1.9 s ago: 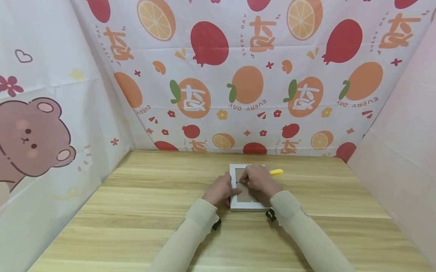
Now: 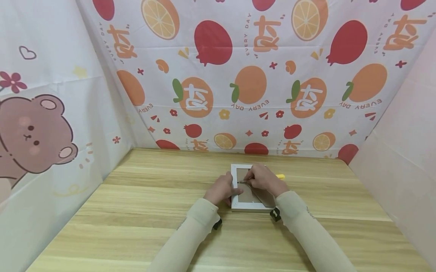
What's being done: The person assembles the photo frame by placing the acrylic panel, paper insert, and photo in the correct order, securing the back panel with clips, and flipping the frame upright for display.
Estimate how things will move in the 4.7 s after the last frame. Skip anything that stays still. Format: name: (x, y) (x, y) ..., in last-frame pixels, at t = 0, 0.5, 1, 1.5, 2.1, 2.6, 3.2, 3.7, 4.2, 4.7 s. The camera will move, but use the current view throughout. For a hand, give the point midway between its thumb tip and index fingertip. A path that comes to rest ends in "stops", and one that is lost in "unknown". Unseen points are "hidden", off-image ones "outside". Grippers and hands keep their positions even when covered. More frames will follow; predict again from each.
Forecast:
yellow-handled screwdriver: (277, 177) (277, 177) (274, 176) (276, 178) (275, 177) (274, 177) (275, 178) (287, 182) (291, 188) (296, 194)
right hand: (234, 182) (233, 182) (235, 183) (234, 182) (234, 183) (235, 186) (235, 184) (239, 179) (250, 177) (269, 176)

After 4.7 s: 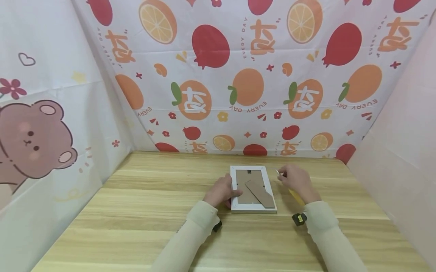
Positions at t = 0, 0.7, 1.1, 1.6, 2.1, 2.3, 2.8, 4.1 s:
yellow-handled screwdriver: (294, 194) (312, 197) stops
left hand: (226, 191) (226, 189) (226, 190) (227, 193) (226, 193) (226, 188) (229, 175) (244, 169)
right hand: (267, 177) (297, 188) (299, 187) (263, 181) (254, 189) (253, 188) (253, 188) (261, 159)

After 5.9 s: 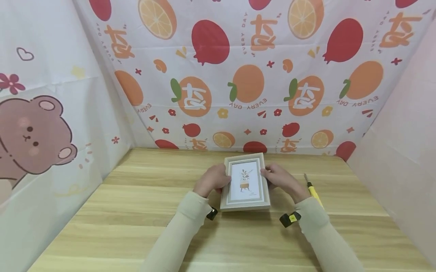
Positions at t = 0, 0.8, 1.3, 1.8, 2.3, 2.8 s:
white photo frame: (245, 181) (240, 187) (237, 189) (236, 190) (236, 191) hidden
left hand: (216, 180) (209, 184) (206, 185) stops
right hand: (249, 173) (244, 182) (241, 182) (241, 177) (240, 179) unknown

